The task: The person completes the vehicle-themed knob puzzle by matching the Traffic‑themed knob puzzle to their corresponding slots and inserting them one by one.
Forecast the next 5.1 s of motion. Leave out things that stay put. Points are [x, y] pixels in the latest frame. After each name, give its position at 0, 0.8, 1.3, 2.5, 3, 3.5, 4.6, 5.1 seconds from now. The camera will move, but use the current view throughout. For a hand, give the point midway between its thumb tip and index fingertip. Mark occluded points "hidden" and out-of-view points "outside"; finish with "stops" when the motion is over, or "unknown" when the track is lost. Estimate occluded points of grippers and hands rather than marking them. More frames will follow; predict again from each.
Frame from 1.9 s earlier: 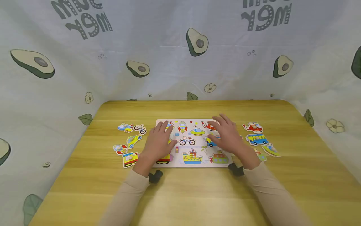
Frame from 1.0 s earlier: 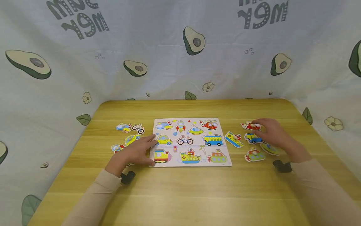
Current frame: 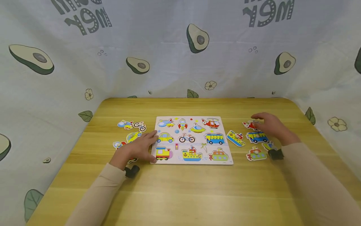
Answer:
red helicopter puzzle piece: [253, 126] [251, 124] [252, 124] [216, 121] [212, 123] stops
right hand: [260, 121] [261, 125] [262, 125] [227, 120] [217, 122] [218, 124] stops

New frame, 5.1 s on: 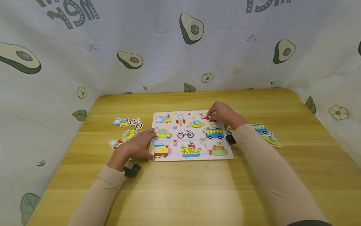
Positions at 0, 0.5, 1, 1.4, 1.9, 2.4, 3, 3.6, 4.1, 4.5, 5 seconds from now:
yellow and blue ship puzzle piece: [229, 130] [229, 130] [229, 130] [234, 133] [234, 133] [233, 131] [206, 140] [189, 152] stops
right hand: [216, 118] [220, 115] [239, 125] [242, 131] [242, 132] [241, 130] [213, 140] [195, 152] [194, 153] [195, 153] [203, 150]

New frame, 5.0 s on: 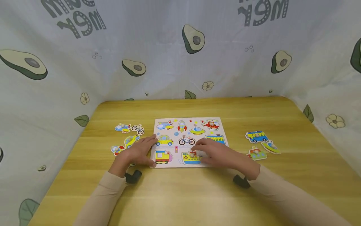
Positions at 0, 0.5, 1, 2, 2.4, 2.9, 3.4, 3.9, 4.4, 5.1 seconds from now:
blue bus puzzle piece: [257, 137] [257, 137] [256, 137] [257, 137] [256, 134] [256, 134] [249, 133] [238, 134] [232, 132] [214, 137]
right hand: [204, 156] [246, 134] [266, 134] [265, 137] [265, 135] [264, 135] [257, 134] [246, 134] [238, 133] [222, 137]

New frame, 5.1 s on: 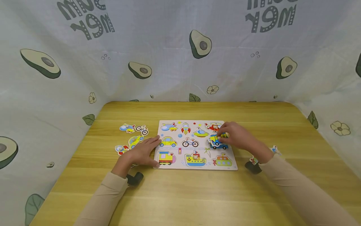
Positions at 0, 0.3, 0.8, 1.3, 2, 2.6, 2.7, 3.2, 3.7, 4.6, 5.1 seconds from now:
yellow flying saucer puzzle piece: [275, 151] [275, 151] [275, 151] [275, 151] [275, 151] [275, 151] [275, 151] [276, 152] [275, 152] [273, 147] [261, 135]
right hand: [225, 141] [224, 141] [225, 144] [225, 145] [238, 138] [269, 141] [271, 142] [286, 150] [285, 154] [283, 147] [270, 137]

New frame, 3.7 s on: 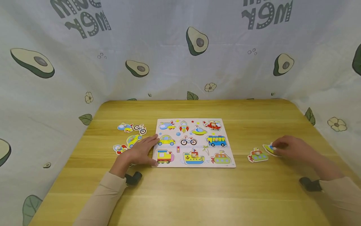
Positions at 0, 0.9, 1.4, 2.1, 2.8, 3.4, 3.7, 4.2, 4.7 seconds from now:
yellow flying saucer puzzle piece: [272, 149] [270, 144] [258, 133] [232, 124] [206, 125] [200, 129] [198, 130] stops
right hand: [282, 150] [280, 144] [268, 134] [240, 124] [214, 124] [208, 128] [207, 130] stops

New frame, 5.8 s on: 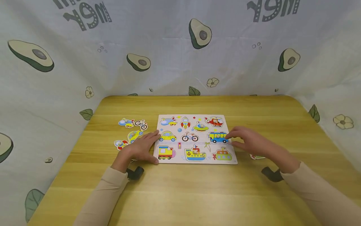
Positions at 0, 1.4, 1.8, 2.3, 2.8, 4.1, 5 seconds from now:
green submarine puzzle piece: [257, 156] [259, 152] [259, 154] [258, 154] [259, 153] [223, 156] [222, 156]
right hand: [236, 144] [270, 153] [267, 154] [266, 155] [268, 152] [233, 153] [230, 155]

